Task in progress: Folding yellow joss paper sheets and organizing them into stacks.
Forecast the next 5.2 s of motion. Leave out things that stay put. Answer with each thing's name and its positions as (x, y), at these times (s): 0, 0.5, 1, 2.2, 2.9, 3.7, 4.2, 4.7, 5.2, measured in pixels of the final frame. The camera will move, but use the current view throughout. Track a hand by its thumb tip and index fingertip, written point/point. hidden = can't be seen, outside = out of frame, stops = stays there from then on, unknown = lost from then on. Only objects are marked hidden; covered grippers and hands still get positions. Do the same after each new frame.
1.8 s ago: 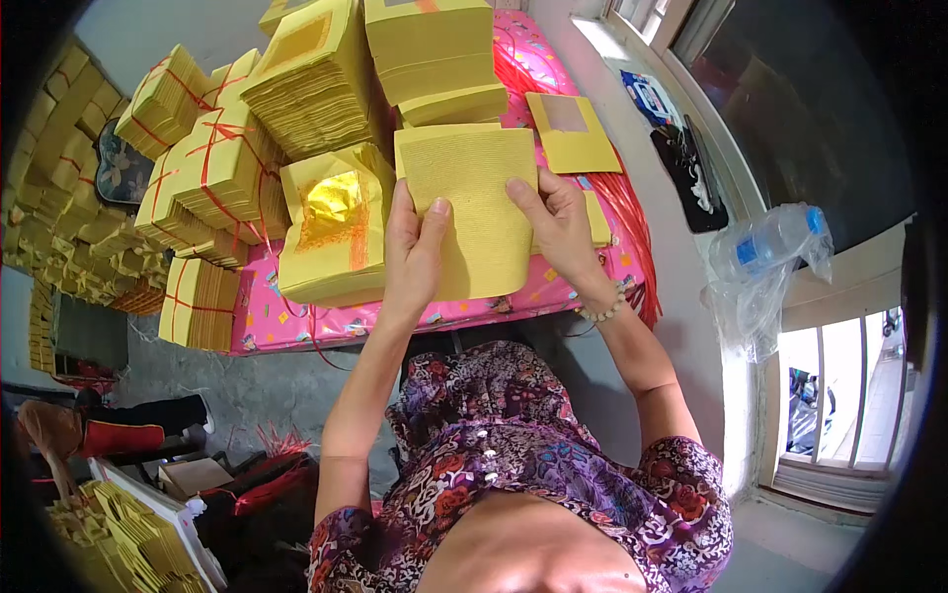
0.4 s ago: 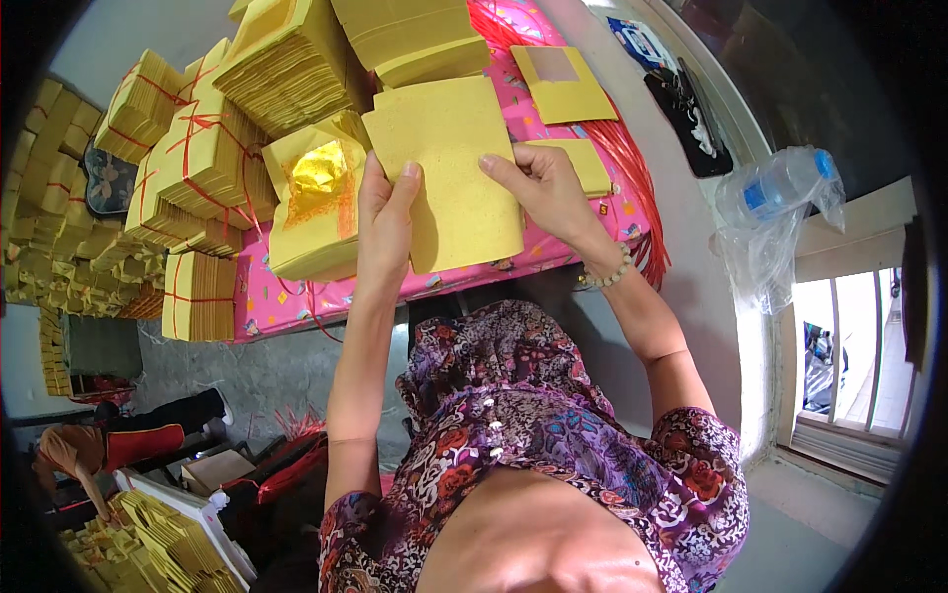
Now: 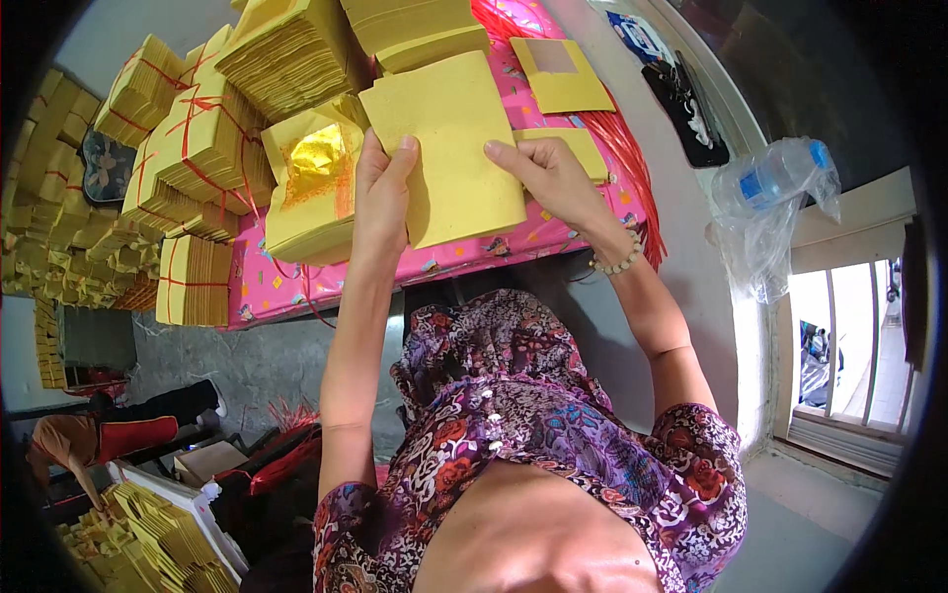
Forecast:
batch of yellow joss paper sheets: (447, 151) (449, 148) (429, 136) (564, 137) (557, 153) (528, 132) stops
left hand: (415, 135)/(412, 109) (415, 135)/(412, 112) (392, 135)/(385, 114) (439, 168)/(440, 157) (439, 175)/(441, 165) (418, 215)/(406, 166) (408, 218)/(399, 177) (408, 215)/(405, 190) (403, 200)/(403, 197)
right hand: (490, 148)/(494, 183) (496, 160)/(495, 196) (500, 179)/(497, 209) (604, 140)/(601, 141) (588, 155)/(598, 156) (529, 188)/(531, 148) (521, 200)/(521, 155) (500, 203)/(502, 171) (500, 184)/(502, 178)

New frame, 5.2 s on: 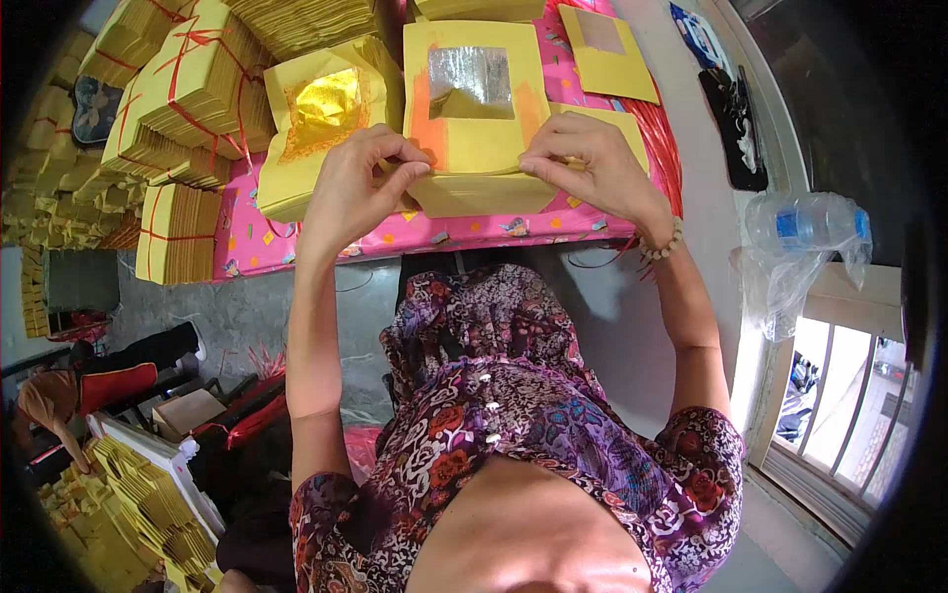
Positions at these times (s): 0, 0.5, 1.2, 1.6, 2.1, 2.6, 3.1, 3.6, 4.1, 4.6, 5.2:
batch of yellow joss paper sheets: (474, 98) (474, 96) (474, 96) (473, 94) (475, 82) (481, 98) (487, 107) (489, 76) (496, 56) (523, 76) (513, 86)
left hand: (422, 167)/(421, 163) (424, 162)/(419, 160) (423, 157)/(413, 155) (422, 154)/(411, 148) (466, 141)/(463, 126) (455, 131)/(471, 93) (447, 138)/(469, 119) (457, 84)/(454, 77) (476, 78)/(462, 62) (474, 89)/(433, 37) (489, 101)/(478, 64)
right hand: (535, 166)/(538, 159) (534, 158)/(535, 155) (534, 153)/(539, 151) (534, 149)/(540, 146) (542, 126)/(545, 122) (540, 133)/(525, 113) (527, 160)/(505, 122) (526, 109)/(521, 84) (530, 83)/(527, 67) (527, 113)/(537, 72) (527, 112)/(533, 70)

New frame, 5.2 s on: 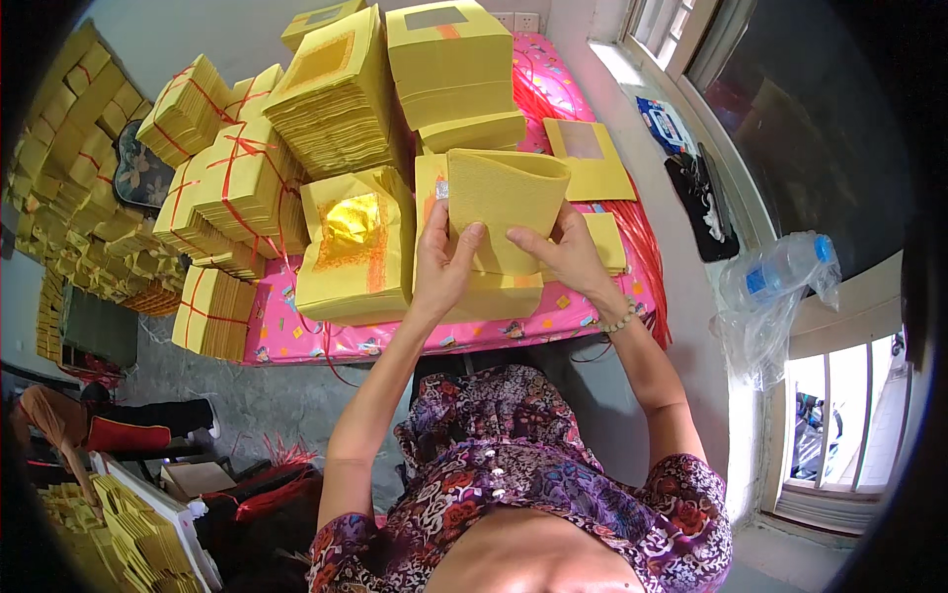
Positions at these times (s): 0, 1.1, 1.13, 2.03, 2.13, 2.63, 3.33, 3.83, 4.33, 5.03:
batch of yellow joss paper sheets: (504, 208) (508, 198) (508, 196) (507, 202) (507, 202) (507, 201) (504, 213) (508, 223) (506, 243) (492, 245)
left hand: (482, 225)/(473, 193) (488, 206)/(477, 171) (490, 203)/(481, 170) unknown
right hand: (511, 232)/(516, 195) (520, 202)/(521, 175) (520, 197)/(521, 173) (520, 184)/(512, 179) (520, 185)/(512, 179) (520, 187)/(514, 176) (520, 220)/(518, 189) (539, 211)/(525, 193) (554, 197)/(541, 198) (534, 246)/(523, 250)

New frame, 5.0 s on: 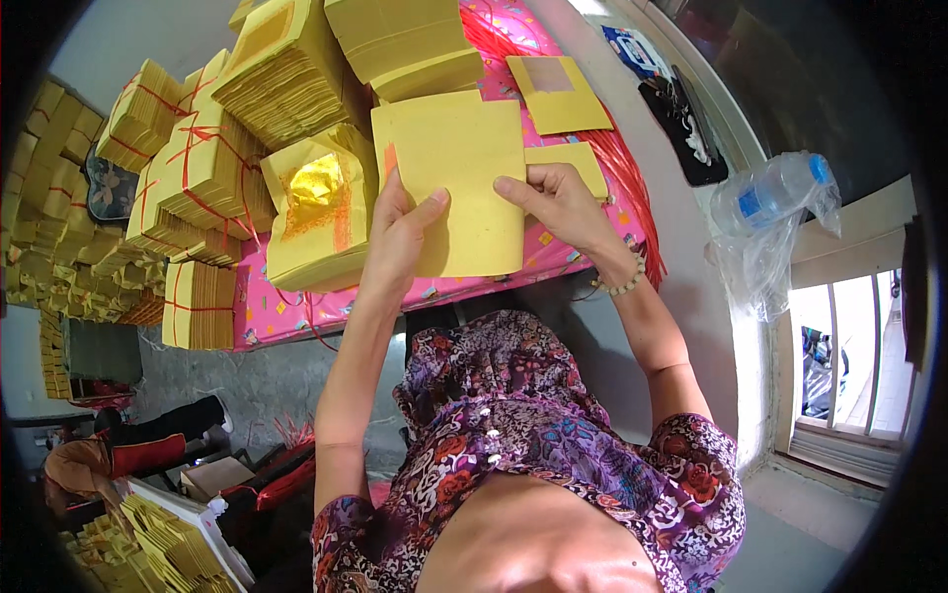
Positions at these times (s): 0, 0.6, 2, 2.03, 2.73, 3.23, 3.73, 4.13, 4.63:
batch of yellow joss paper sheets: (456, 185) (459, 180) (517, 208) (519, 207) (577, 142) (561, 168) (556, 175) (542, 155) (542, 155)
left hand: (448, 188)/(437, 151) (445, 179)/(431, 142) (477, 208)/(470, 157) (477, 208)/(471, 158) (421, 178)/(421, 162) (428, 206)/(427, 188) (430, 212)/(428, 191) (424, 244)/(420, 198) (414, 249)/(414, 208)
right hand: (501, 180)/(492, 187) (498, 189)/(495, 211) (538, 192)/(528, 191) (538, 194)/(528, 193) (611, 153)/(606, 153) (589, 173)/(590, 178) (583, 189)/(606, 183) (579, 167)/(589, 156) (509, 222)/(508, 208)

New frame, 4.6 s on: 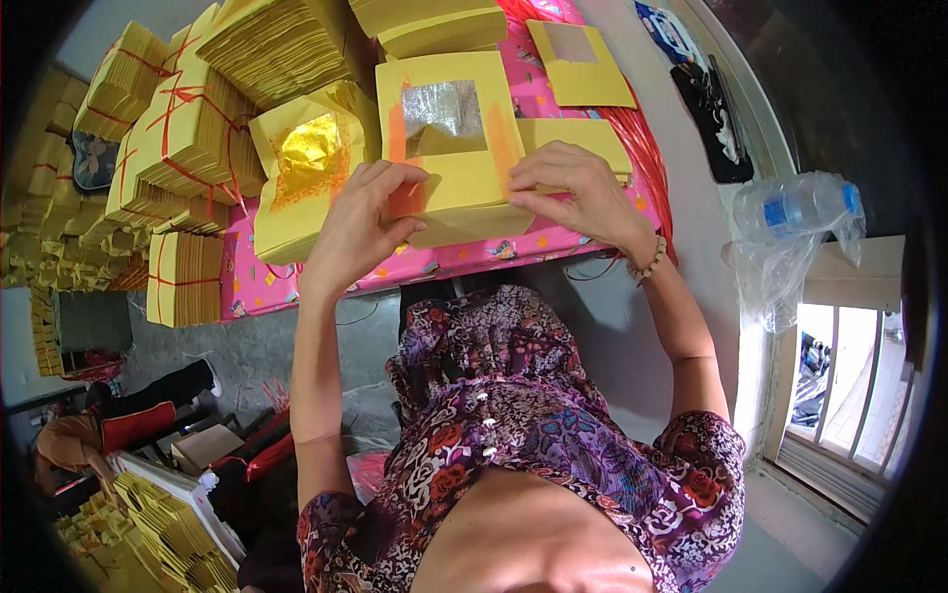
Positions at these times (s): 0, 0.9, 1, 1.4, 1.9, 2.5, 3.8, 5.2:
batch of yellow joss paper sheets: (450, 132) (448, 131) (450, 130) (448, 129) (447, 119) (450, 125) (453, 71) (482, 113)
left hand: (416, 224)/(418, 179) (408, 224)/(418, 181) (409, 224)/(418, 181) (416, 226)/(418, 181) (443, 190)/(436, 147) (428, 174)/(449, 148) (437, 109)/(431, 96) (455, 121)/(436, 81)
right hand: (524, 200)/(523, 184) (520, 179)/(525, 177) (518, 179)/(526, 176) (515, 175)/(526, 170) (517, 156)/(527, 153) (503, 174)/(472, 149) (481, 103)/(478, 89) (495, 134)/(509, 82)

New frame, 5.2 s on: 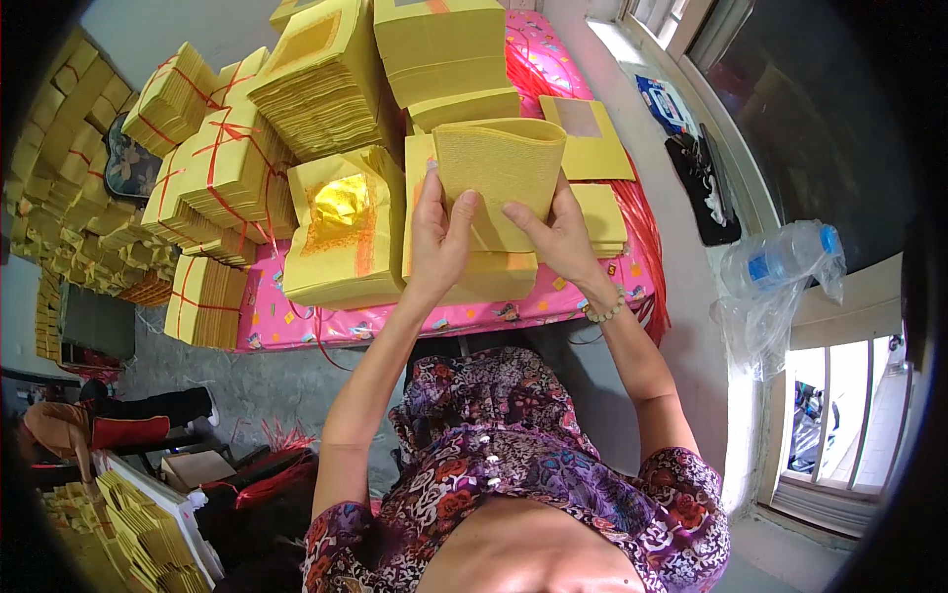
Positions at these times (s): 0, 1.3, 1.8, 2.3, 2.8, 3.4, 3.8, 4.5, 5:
left hand: (475, 192)/(461, 155) (474, 161)/(481, 155) (481, 177)/(469, 135) (493, 197)/(478, 155) (487, 200)/(477, 163) (473, 177)/(463, 138) (472, 166)/(474, 158) (476, 166)/(475, 157) (477, 179)/(470, 140)
right hand: (507, 206)/(522, 160) (508, 172)/(502, 156) (520, 158)/(554, 100) (500, 158)/(487, 123) (497, 160)/(481, 123) (516, 178)/(521, 138) (507, 163)/(496, 160) (509, 166)/(496, 159) (520, 188)/(521, 146)

